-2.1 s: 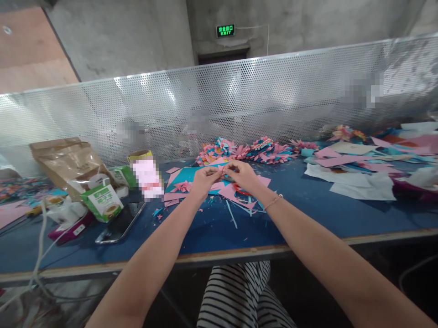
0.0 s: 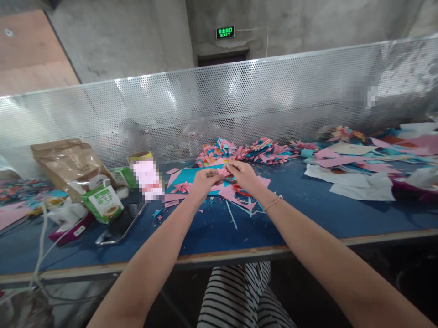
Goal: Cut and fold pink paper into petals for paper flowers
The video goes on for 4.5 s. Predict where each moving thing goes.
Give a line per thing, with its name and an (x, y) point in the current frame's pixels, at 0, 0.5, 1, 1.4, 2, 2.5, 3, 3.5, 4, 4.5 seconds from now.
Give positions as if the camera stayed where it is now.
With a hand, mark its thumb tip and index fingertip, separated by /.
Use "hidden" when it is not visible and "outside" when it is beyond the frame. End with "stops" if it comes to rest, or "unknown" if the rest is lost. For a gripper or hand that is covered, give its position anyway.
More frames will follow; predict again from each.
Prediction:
left hand: (225, 176)/(222, 176) (222, 175)/(222, 173) (218, 171)/(216, 166) (220, 172)/(219, 168) (221, 172)/(219, 169) (225, 174)/(223, 173) stops

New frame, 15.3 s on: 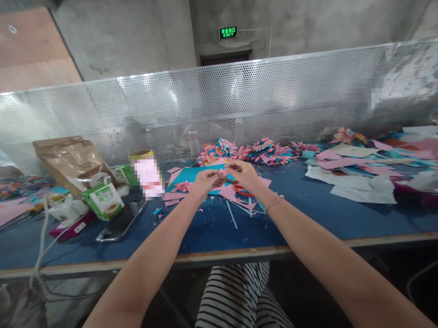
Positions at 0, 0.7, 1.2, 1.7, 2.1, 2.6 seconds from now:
right hand: (227, 169)/(225, 168) (226, 175)/(225, 179) (223, 176)/(224, 178) stops

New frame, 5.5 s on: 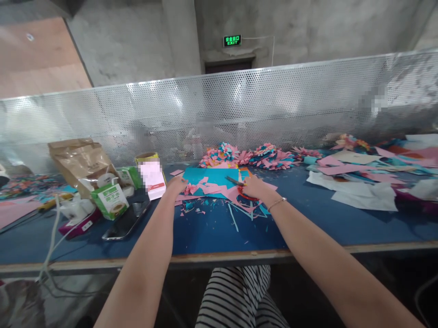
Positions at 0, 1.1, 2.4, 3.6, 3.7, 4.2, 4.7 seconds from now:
folded pink paper petal: (186, 183) (188, 176) (187, 185) (215, 183) (218, 182) (226, 176) (221, 180)
left hand: (190, 184)/(188, 185) (192, 178)/(193, 175) (187, 187)/(188, 188) (213, 186)/(212, 187) (218, 185)/(218, 183) (230, 177)/(222, 175) (225, 177)/(220, 178)

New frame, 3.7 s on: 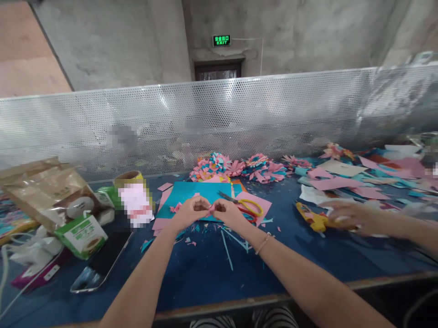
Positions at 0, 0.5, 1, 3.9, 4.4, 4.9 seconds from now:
folded pink paper petal: (211, 208) (220, 202) (215, 205) (214, 207) (173, 190) (172, 192)
yellow hot glue gun: (312, 219) (312, 219) hidden (242, 199) (244, 214) (257, 217)
left hand: (211, 213)/(211, 209) (224, 204)/(215, 200) (219, 203)/(213, 202) (214, 205)/(210, 205) (177, 189)/(173, 189) (177, 191)/(172, 192)
right hand: (211, 211)/(212, 211) (289, 197)/(271, 188) unknown

